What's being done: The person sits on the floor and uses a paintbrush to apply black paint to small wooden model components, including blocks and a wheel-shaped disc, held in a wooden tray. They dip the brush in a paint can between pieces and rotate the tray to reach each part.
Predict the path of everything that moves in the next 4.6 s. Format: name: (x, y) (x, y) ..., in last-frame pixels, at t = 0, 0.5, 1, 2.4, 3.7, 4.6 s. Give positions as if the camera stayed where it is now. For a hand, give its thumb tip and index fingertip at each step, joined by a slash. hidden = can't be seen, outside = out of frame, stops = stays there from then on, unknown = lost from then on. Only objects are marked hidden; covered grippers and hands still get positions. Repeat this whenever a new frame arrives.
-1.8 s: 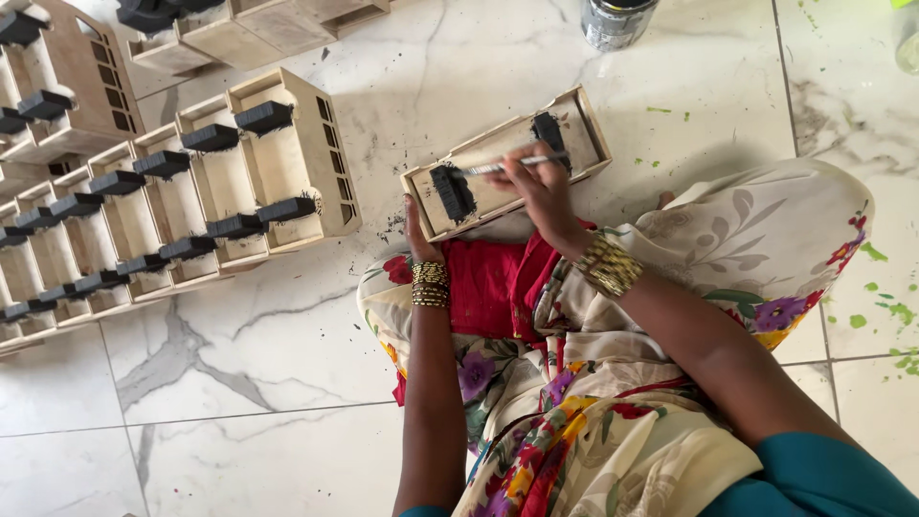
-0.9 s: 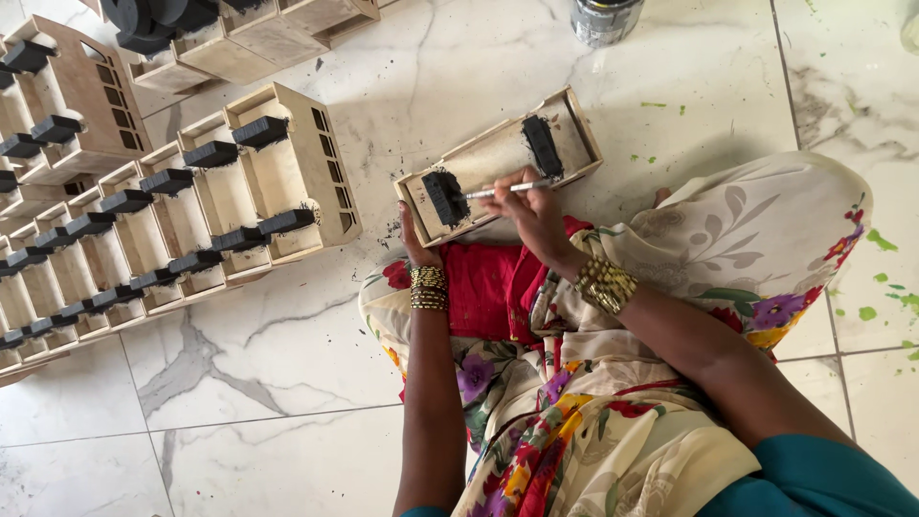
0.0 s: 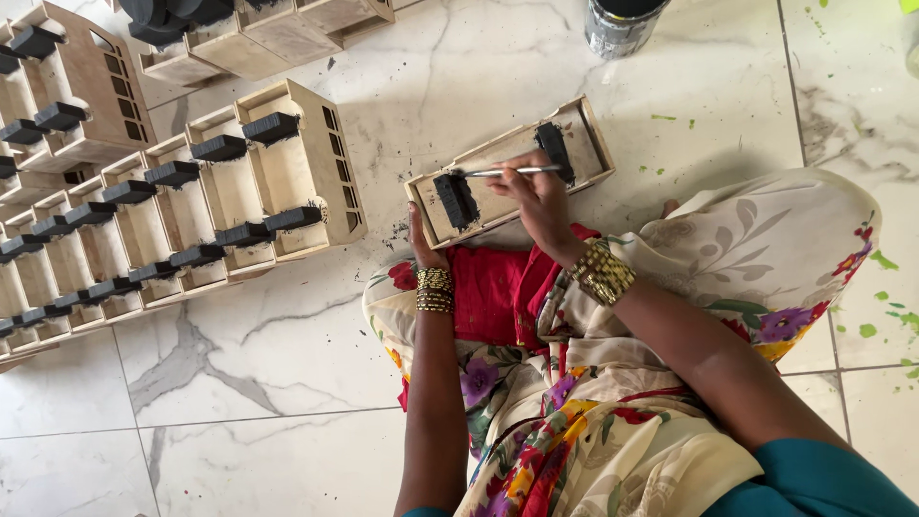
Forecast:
wooden toy bus body with two black blocks: (507, 168) (508, 169) (515, 162) (524, 154) stops
paintbrush: (507, 171) (519, 152) (625, 166) (539, 203) (527, 183) (545, 166)
left hand: (408, 204)/(423, 192) (409, 201)/(419, 188) (419, 190)/(433, 178) (430, 181)/(437, 171) stops
right hand: (509, 169)/(508, 172) (523, 150)/(523, 154) (615, 166)/(617, 162) (543, 225)/(533, 217) (529, 210)/(524, 205) (531, 195)/(526, 190)

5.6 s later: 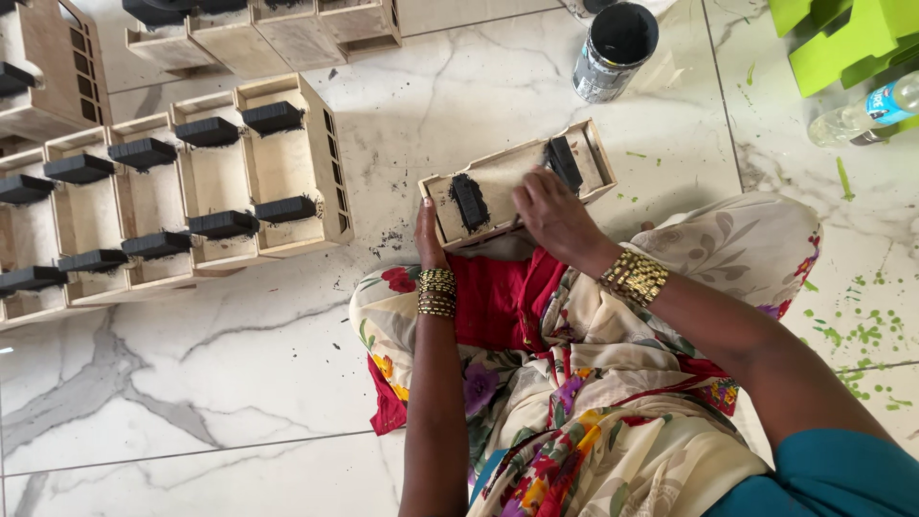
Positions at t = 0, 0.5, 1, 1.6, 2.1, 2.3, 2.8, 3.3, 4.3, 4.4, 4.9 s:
wooden toy bus body with two black blocks: (515, 182) (514, 183) (504, 190) (479, 206) (475, 210) (473, 209) (471, 210) (469, 212) (472, 211) (472, 210) (476, 204)
paintbrush: (543, 172) (548, 178) (644, 130) (622, 145) (624, 157) (641, 170) (624, 176) (600, 159) (629, 157) (626, 150) (620, 156)
left hand: (424, 200)/(427, 193) (424, 198)/(425, 193) (413, 201)/(428, 194) (387, 201)/(394, 210) (391, 205)/(400, 213) (391, 205)/(397, 214) (389, 206)/(397, 216) (388, 206)/(400, 218) (388, 206)/(398, 219) (388, 206)/(397, 216) (393, 197)/(401, 209)
right hand: (528, 202)/(525, 198) (537, 216)/(532, 208) (641, 126)/(640, 122) (623, 140)/(625, 138) (620, 152)/(622, 151) (634, 165)/(635, 164) (619, 168)/(618, 171) (598, 152)/(595, 155) (632, 150)/(629, 153) (630, 145)/(626, 148) (623, 147)/(618, 149)

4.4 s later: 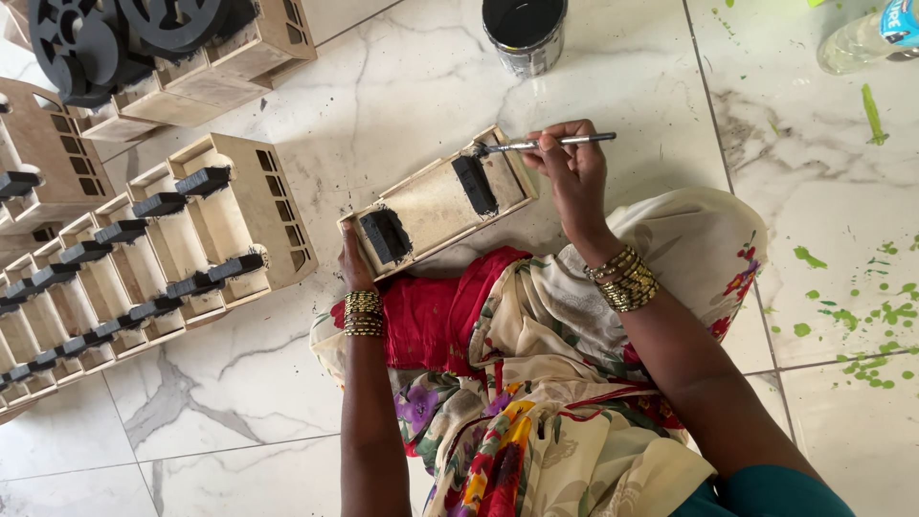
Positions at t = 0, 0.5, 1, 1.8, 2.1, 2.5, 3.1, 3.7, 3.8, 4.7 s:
wooden toy bus body with two black blocks: (437, 203) (437, 197) (442, 188) (420, 155) (400, 156) (369, 163) stops
paintbrush: (546, 142) (545, 146) (556, 132) (586, 143) (588, 144) (551, 138) (506, 145) (501, 123) (488, 143) (473, 162)
left hand: (342, 224)/(365, 222) (345, 215)/(367, 215) (357, 207)/(367, 198) (337, 142)/(346, 140) (351, 120)/(304, 113) (380, 99)/(318, 88) (393, 91)/(367, 82) stops
right hand: (547, 137)/(548, 138) (544, 137)/(543, 138) (572, 120)/(569, 118) (606, 135)/(601, 130) (612, 134)/(603, 139) (565, 132)/(569, 124) (483, 144)/(498, 136) (466, 124)/(482, 123) (464, 139)/(480, 138) (450, 163)/(465, 159)

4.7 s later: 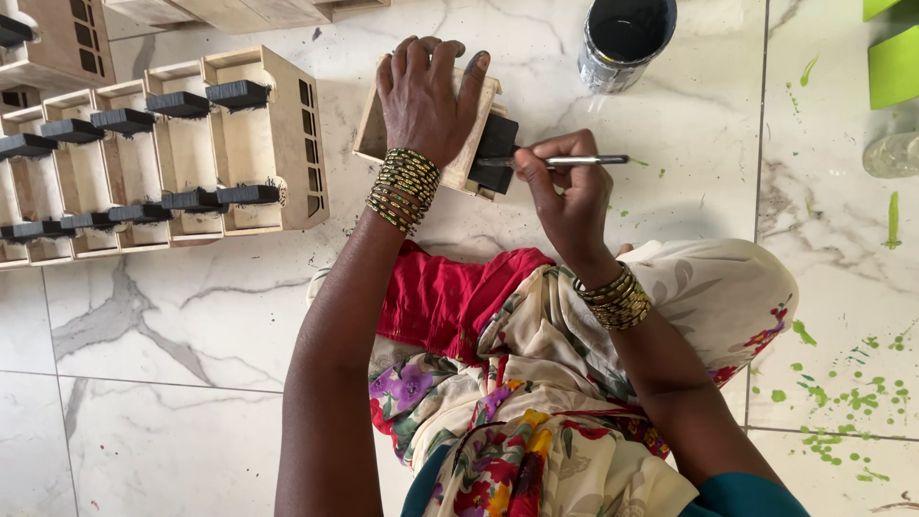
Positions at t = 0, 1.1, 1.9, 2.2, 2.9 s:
paintbrush: (553, 161) (596, 137) (565, 158) (562, 160) (572, 145)
right hand: (529, 154)/(545, 155) (586, 129)/(592, 130) (557, 154)/(560, 153) (555, 153)/(558, 156) (564, 139)/(569, 138)

